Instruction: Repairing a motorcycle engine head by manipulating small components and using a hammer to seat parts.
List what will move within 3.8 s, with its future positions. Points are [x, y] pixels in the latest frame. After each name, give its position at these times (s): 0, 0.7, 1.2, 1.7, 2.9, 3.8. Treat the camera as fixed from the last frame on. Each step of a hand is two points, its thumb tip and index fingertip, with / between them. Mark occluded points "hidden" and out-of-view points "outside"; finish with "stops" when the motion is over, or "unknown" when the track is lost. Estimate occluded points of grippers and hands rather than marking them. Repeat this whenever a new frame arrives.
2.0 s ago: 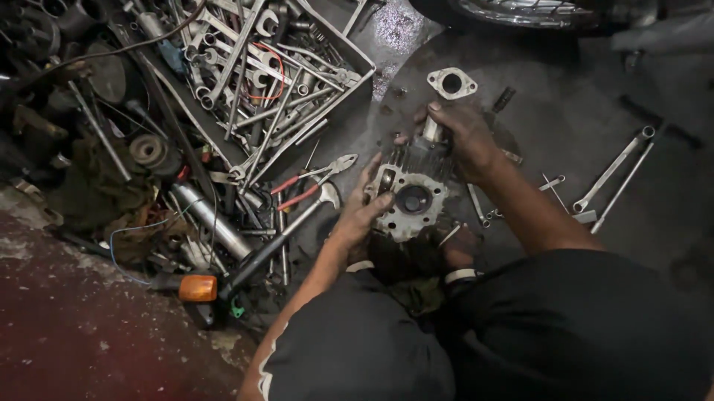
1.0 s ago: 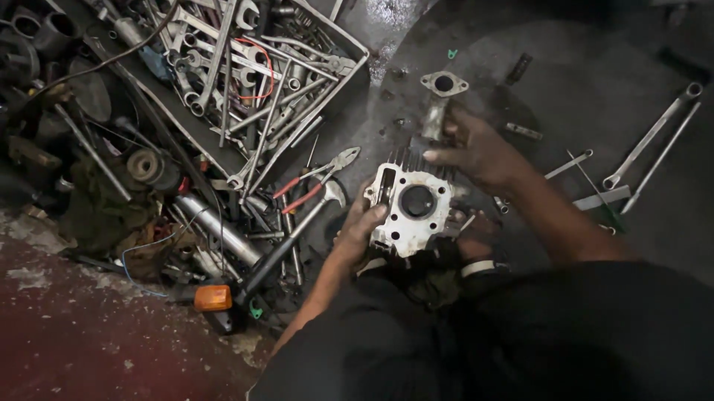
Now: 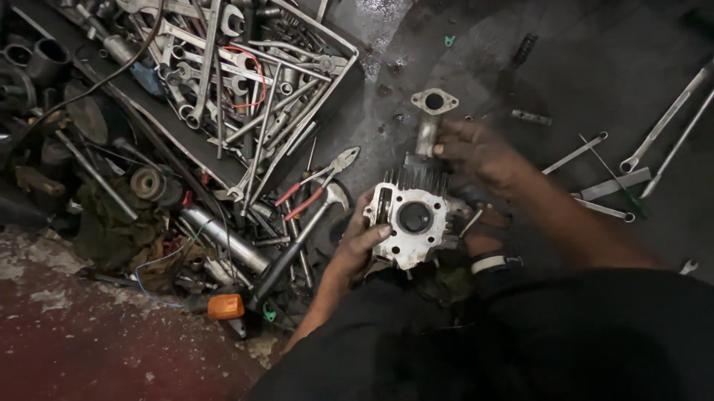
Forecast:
engine cylinder head with intake pipe: [415, 207] [419, 214] [431, 203] [412, 137] [397, 137] [397, 137]
left hand: [386, 232]/[383, 187] [398, 239]/[376, 178] [416, 238]/[384, 178] [374, 203]/[370, 185] [397, 237]/[398, 229] [414, 228]/[421, 224]
right hand: [437, 151]/[422, 133] [433, 167]/[420, 140] [438, 150]/[441, 137] [375, 121]/[386, 115] [517, 115]/[516, 104] [526, 79]/[541, 47]

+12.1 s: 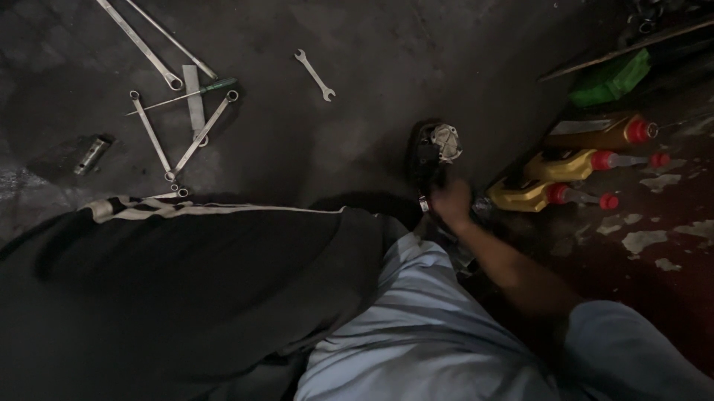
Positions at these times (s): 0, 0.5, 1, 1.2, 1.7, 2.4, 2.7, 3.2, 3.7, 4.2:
right hand: [432, 183]/[439, 183] [425, 183]/[432, 184] [287, 201]/[291, 188] [159, 225]/[161, 211] outside outside outside outside outside outside

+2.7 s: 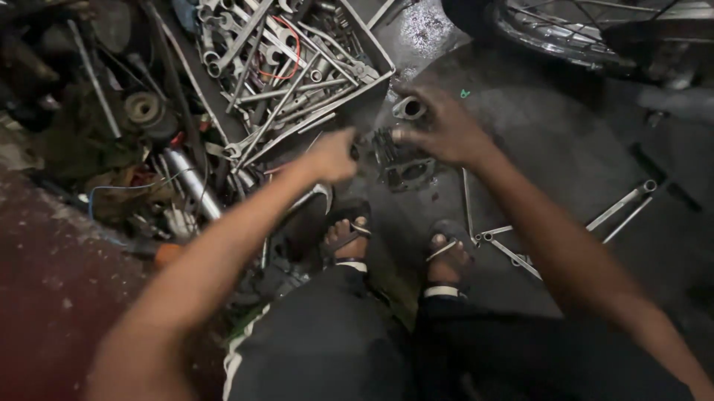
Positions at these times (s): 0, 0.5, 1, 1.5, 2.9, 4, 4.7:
engine cylinder head with intake pipe: [404, 158] [410, 164] [410, 167] [407, 171] [421, 189] [407, 183] [413, 175]
thin engine valve: hidden hidden hidden hidden [342, 145] [334, 150] [365, 166]
left hand: [367, 170]/[355, 137] [384, 169]/[377, 137] [385, 166]/[372, 135] [377, 178]/[370, 147] [350, 149]/[352, 132] [345, 151]/[349, 133] [370, 172]/[365, 171]
right hand: [400, 131]/[406, 88] [469, 128]/[474, 130] [431, 170]/[423, 168] [432, 179]/[424, 169] [431, 208]/[424, 211] [397, 149]/[401, 141] [448, 159]/[450, 160]

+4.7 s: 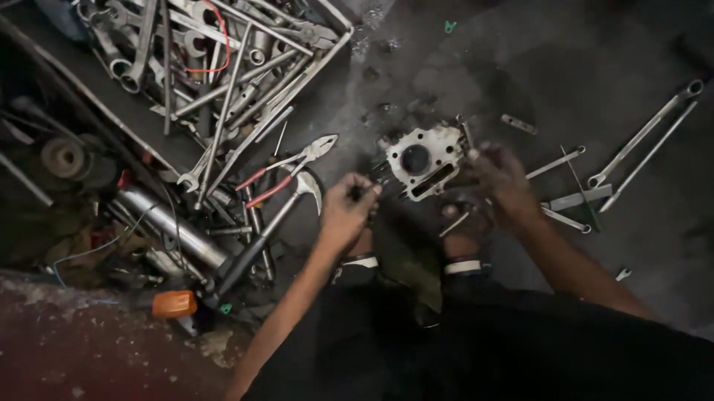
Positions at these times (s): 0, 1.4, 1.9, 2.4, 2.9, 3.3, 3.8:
engine cylinder head with intake pipe: [424, 160] [432, 174] [424, 179] [423, 198] [428, 194] [437, 192] [441, 184]
thin engine valve: [371, 186] hidden [285, 177] [342, 210] [386, 237] [385, 244] hidden
left hand: [379, 192]/[373, 192] [426, 186]/[415, 160] [323, 175]/[325, 169] [376, 203]/[384, 207] [392, 192]/[396, 195] [397, 199]/[396, 202] [402, 206]/[401, 188]
right hand: [470, 157]/[471, 151] [449, 152]/[439, 136] [453, 155]/[443, 140] [464, 186]/[468, 158] [473, 206]/[489, 164] [492, 204]/[502, 165] [509, 188]/[493, 167]

